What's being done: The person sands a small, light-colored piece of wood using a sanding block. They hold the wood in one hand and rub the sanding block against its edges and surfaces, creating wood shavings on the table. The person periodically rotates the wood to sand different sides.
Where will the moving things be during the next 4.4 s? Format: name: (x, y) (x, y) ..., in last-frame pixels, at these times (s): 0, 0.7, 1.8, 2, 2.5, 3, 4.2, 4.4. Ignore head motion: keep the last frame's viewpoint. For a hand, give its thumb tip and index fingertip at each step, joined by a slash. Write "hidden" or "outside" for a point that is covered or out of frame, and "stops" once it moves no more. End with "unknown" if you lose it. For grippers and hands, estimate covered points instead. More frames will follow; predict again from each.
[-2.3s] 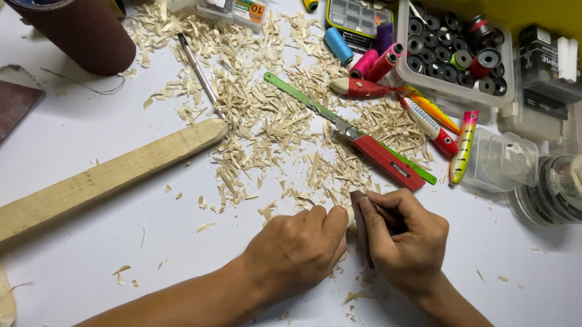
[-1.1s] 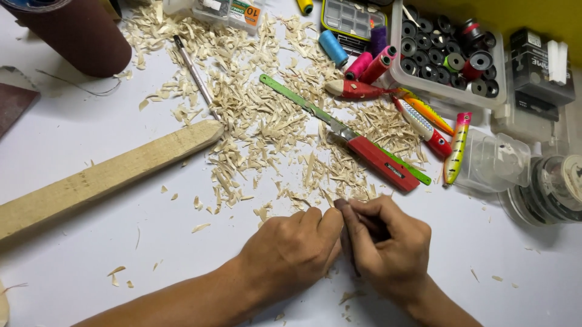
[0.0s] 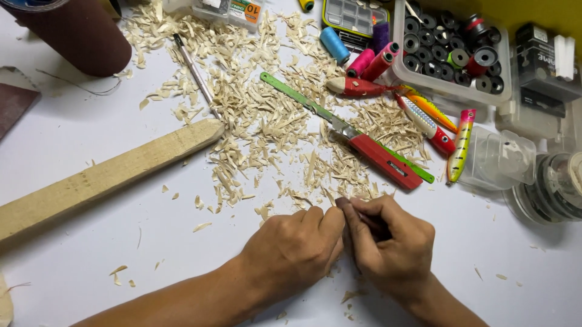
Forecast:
folded dark sandpaper: (347, 221) (348, 219) (346, 219) (350, 214) (350, 213) (351, 214) (357, 211) (356, 210)
right hand: (344, 209)/(354, 208) (348, 206)/(356, 203) (349, 209)/(354, 203) (350, 203)/(357, 199) (350, 206)/(352, 202) (351, 206)/(352, 206) (358, 202)/(362, 201) (356, 202)/(359, 204)

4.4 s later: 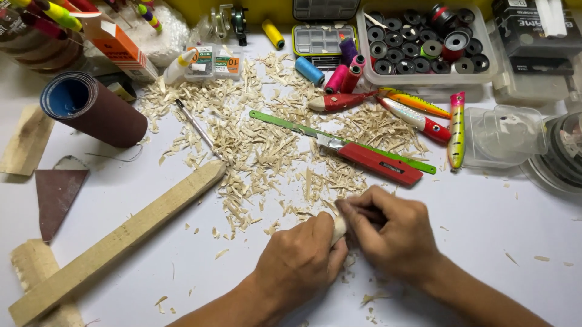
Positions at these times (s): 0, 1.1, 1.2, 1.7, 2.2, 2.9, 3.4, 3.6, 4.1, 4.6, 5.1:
folded dark sandpaper: (346, 215) (344, 218) (352, 209) (350, 214) (348, 216) (350, 221) (350, 222) (348, 225) (353, 223) (360, 212) (356, 219)
right hand: (344, 208)/(349, 210) (343, 214)/(347, 214) (348, 203)/(352, 201) (346, 207)/(351, 209) (348, 210)/(349, 208) (347, 219)/(352, 215) (347, 218)/(357, 222) (345, 221)/(355, 226) (349, 217)/(360, 220) (360, 206)/(373, 208) (354, 213)/(364, 215)

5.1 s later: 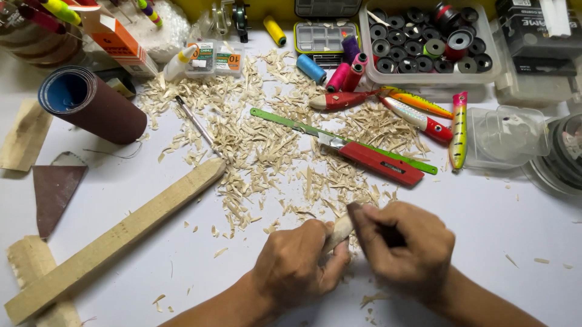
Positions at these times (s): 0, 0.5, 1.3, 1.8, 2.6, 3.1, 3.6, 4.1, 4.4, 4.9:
small carved light wood piece: (337, 233) (332, 240) (316, 210) (341, 216) (354, 219) (352, 215) (348, 214) (348, 215) (348, 211) (342, 204)
folded dark sandpaper: (357, 219) (350, 230) (339, 201) (345, 195) (352, 201) (352, 198) (348, 198) (347, 197) (348, 195) (342, 213)
left hand: (341, 241)/(326, 242) (342, 242)/(324, 245) (305, 214)/(311, 184) (338, 230)/(328, 199) (350, 240)/(344, 205) (344, 231)/(325, 199) (310, 207)/(313, 181) (313, 209)/(314, 186) (335, 224)/(312, 186) (323, 212)/(311, 187)
right hand: (355, 213)/(366, 216) (345, 224)/(355, 228) (338, 246)/(344, 198) (372, 211)/(352, 202) (396, 188)/(368, 215) (396, 200)/(374, 203) (386, 198)/(371, 202) (383, 197)/(370, 205) (381, 203)/(372, 201) (345, 220)/(356, 194)

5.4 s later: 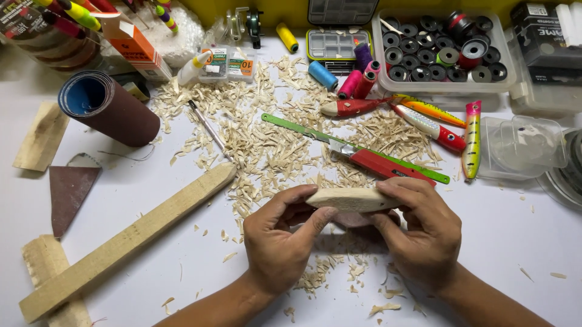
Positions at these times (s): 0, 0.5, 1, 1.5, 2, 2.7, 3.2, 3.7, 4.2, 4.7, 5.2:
small carved light wood piece: (353, 199) (356, 194) (345, 195) (340, 192) (343, 201) (343, 202) (341, 201) (339, 208) (341, 207) (338, 205) (342, 201)
left hand: (331, 212)/(316, 189) (328, 210)/(317, 187) (326, 208)/(309, 178) (314, 201)/(304, 178) (336, 217)/(317, 189) (336, 216)/(319, 188) (334, 214)/(317, 185) (328, 212)/(313, 201) (304, 200)/(316, 203) (301, 195)/(317, 194) (316, 205)/(316, 187)
right hand: (368, 209)/(383, 186) (377, 202)/(391, 178) (376, 207)/(383, 190) (383, 202)/(385, 191) (372, 211)/(383, 194) (373, 215)/(372, 206) (368, 215)/(376, 209) (366, 218)/(374, 201) (383, 213)/(384, 188) (386, 210)/(382, 189) (399, 202)/(392, 179)

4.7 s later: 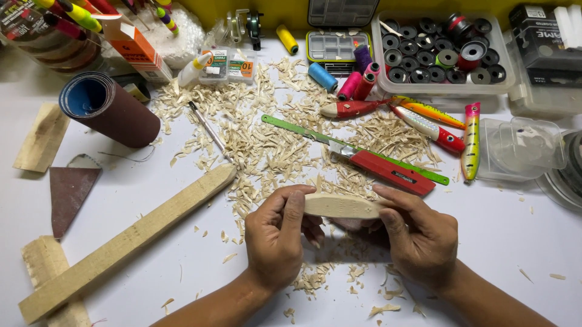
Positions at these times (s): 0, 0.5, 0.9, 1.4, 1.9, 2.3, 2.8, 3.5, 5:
small carved light wood piece: (338, 206) (343, 202) (343, 200) (342, 202) (338, 205) (331, 200) (319, 185) (317, 213) (334, 229)
folded dark sandpaper: (353, 223) (352, 221) (351, 219) (351, 221) (351, 223) (355, 218) (359, 218) (375, 219) (369, 224)
left hand: (301, 196)/(318, 195) (316, 206)/(316, 187) (307, 204)/(314, 180) (323, 214)/(316, 188) (320, 209)/(314, 193) (310, 205)/(305, 181) (307, 202)/(296, 178) (317, 208)/(312, 176) (349, 245)/(351, 215)
right hand: (386, 211)/(382, 190) (399, 203)/(391, 180) (386, 207)/(388, 178) (384, 209)/(388, 181) (378, 216)/(385, 187) (366, 214)/(374, 189) (347, 224)/(363, 193) (380, 221)/(376, 194) (370, 217)/(378, 211)

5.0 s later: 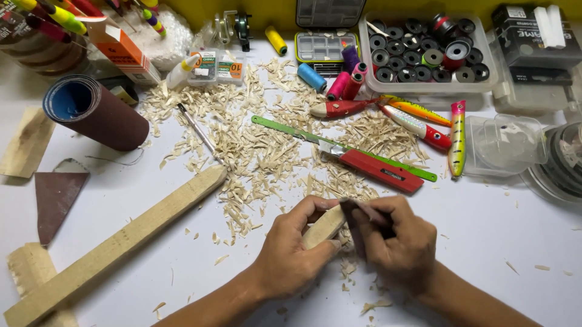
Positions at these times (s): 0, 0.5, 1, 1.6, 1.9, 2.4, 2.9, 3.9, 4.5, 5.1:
folded dark sandpaper: (358, 222) (358, 222) (354, 227) (364, 219) (368, 217) (376, 208) (364, 216) (352, 218) (366, 196) (359, 204)
left hand: (339, 242)/(341, 213) (335, 244)/(339, 213) (331, 244)/(340, 212) (340, 237)/(332, 216) (335, 240)/(325, 224) (332, 239)/(339, 208) (334, 231)/(335, 204) (320, 225)/(328, 201) (323, 227)/(326, 200) (321, 230)/(324, 198)
right hand: (359, 214)/(367, 208) (361, 213)/(368, 205) (352, 221)/(364, 213) (366, 207)/(372, 206) (371, 204)/(376, 205) (380, 196)/(386, 194) (364, 205)/(371, 200) (334, 231)/(352, 198) (386, 197)/(373, 184) (357, 206)/(360, 201)

